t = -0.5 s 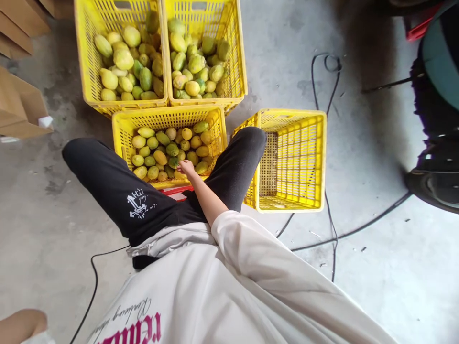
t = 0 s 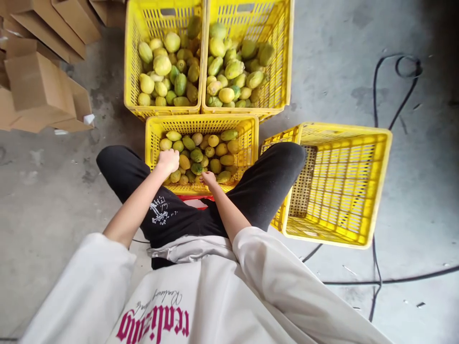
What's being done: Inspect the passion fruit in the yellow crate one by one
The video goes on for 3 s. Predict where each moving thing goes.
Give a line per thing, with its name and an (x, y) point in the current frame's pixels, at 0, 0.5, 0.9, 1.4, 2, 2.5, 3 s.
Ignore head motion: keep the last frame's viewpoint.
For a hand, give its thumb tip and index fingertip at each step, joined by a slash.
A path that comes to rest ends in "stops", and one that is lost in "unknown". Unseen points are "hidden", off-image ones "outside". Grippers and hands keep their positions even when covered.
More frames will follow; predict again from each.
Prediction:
large bumpy yellow passion fruit: hidden hidden (186, 169) (194, 151) (181, 167) (191, 179) (191, 179)
oval yellow passion fruit: hidden hidden hidden (210, 152) (223, 161) (213, 178) (212, 175)
left hand: (174, 159)/(175, 155) (186, 171)/(187, 160) (188, 172)/(187, 162) (193, 144)/(197, 148) (169, 143)/(189, 153) (190, 165)/(191, 167) (185, 166)/(190, 168)
right hand: (201, 175)/(198, 175) (210, 164)/(211, 161) (206, 159)/(210, 155) (207, 151)/(207, 154) (233, 149)/(218, 152) (214, 158)/(211, 164) (212, 156)/(210, 163)

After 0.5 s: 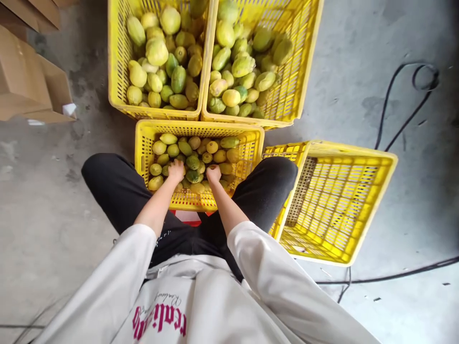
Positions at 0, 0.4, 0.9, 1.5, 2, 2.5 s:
large bumpy yellow passion fruit: hidden (180, 172) (189, 156) (174, 183) (184, 195) (185, 192)
oval yellow passion fruit: hidden hidden (206, 156) (220, 175) (209, 194) (208, 190)
left hand: (180, 176)/(181, 162) (182, 176)/(181, 164) (189, 148)/(192, 152) (160, 158)/(184, 167) (184, 181)/(185, 182) (179, 178)/(183, 182)
right hand: (206, 168)/(207, 164) (201, 162)/(207, 157) (203, 155)/(203, 159) (233, 164)/(216, 166) (211, 173)/(207, 181) (209, 171)/(206, 177)

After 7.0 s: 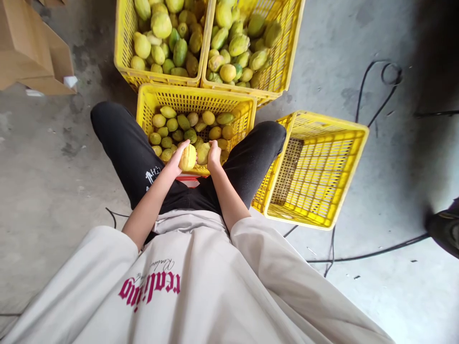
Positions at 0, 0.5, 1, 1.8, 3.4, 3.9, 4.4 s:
large bumpy yellow passion fruit: (188, 158) (186, 153) (185, 153) (186, 148) (183, 151) stops
left hand: (188, 139)/(192, 147) (182, 138)/(187, 140) (186, 139)/(187, 139) (185, 137)/(185, 138) (189, 145)/(184, 145) stops

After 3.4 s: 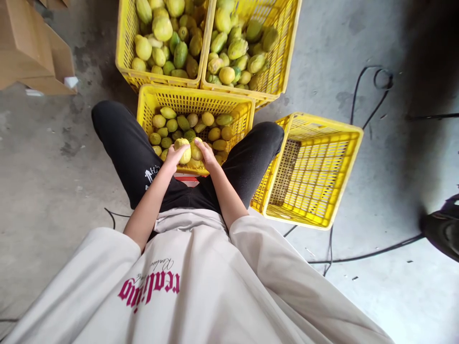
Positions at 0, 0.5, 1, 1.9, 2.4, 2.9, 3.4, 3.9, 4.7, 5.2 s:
left hand: (189, 145)/(183, 144) (187, 143)/(183, 144) (188, 141)/(183, 143) (184, 139)/(181, 142) (188, 140)/(180, 141) (185, 137)/(187, 137) (179, 135)/(181, 134) (183, 134)/(183, 133) (180, 135)/(184, 138) (185, 138)/(183, 137)

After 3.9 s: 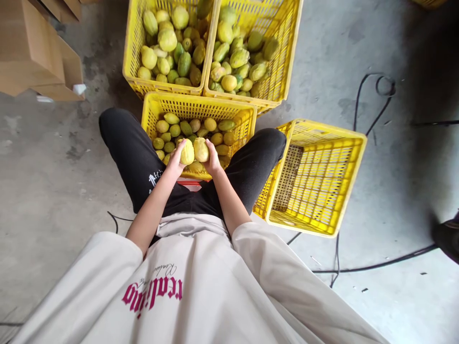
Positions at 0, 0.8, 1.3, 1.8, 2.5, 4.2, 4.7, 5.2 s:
right hand: (204, 134)/(198, 142) (195, 138)/(197, 145) (204, 135)/(199, 144) (197, 137)/(196, 146) (194, 140)/(198, 147) (195, 139)/(198, 146) (204, 132)/(202, 146) (200, 133)/(199, 145)

